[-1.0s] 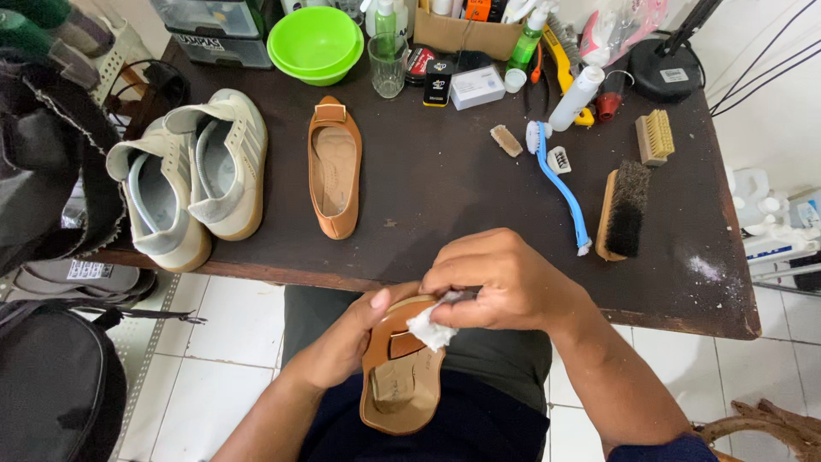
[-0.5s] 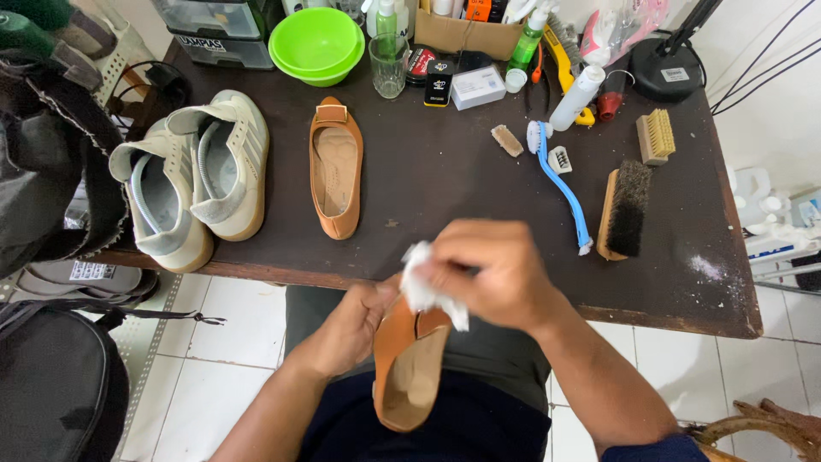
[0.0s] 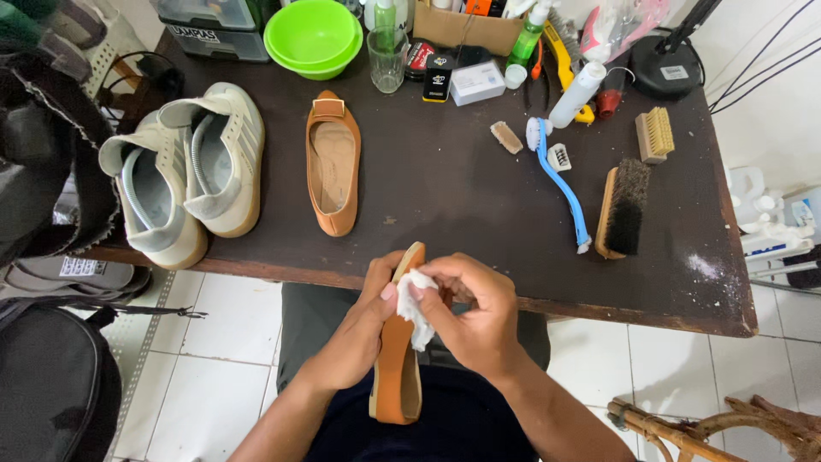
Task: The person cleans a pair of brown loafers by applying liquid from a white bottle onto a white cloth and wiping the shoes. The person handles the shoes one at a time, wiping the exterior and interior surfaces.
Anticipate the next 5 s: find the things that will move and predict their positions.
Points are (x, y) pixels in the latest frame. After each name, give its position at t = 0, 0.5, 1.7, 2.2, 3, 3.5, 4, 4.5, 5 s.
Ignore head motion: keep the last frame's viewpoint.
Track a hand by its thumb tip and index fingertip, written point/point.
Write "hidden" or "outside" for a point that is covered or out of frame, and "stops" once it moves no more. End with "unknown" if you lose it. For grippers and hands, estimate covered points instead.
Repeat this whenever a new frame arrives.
left hand: (393, 288)/(424, 266) (392, 285)/(418, 267) (386, 273)/(413, 228) (392, 266)/(418, 234) (399, 326)/(447, 348) (354, 246)/(373, 222) (296, 223)/(365, 207) (370, 224)/(397, 196) (397, 278)/(406, 239)
right hand: (417, 290)/(419, 282) (434, 298)/(423, 272) (381, 335)/(394, 255) (393, 298)/(454, 199) (417, 290)/(439, 223) (386, 352)/(414, 266) (392, 342)/(412, 279) (381, 359)/(413, 279) (443, 269)/(491, 209)

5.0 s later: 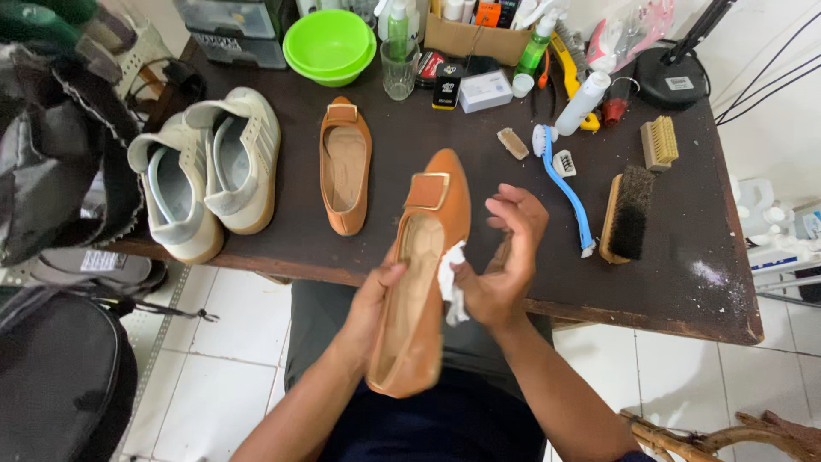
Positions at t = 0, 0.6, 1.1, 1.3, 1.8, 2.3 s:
left hand: (405, 274)/(414, 238) (431, 303)/(433, 264) (417, 291)/(420, 267) (398, 289)/(389, 255) (295, 243)/(360, 227) (353, 212)/(376, 205)
right hand: (449, 262)/(496, 207) (483, 239)/(476, 224) (502, 208)/(497, 211) (483, 230)/(481, 241) (397, 181)/(394, 172) (447, 153)/(443, 138)

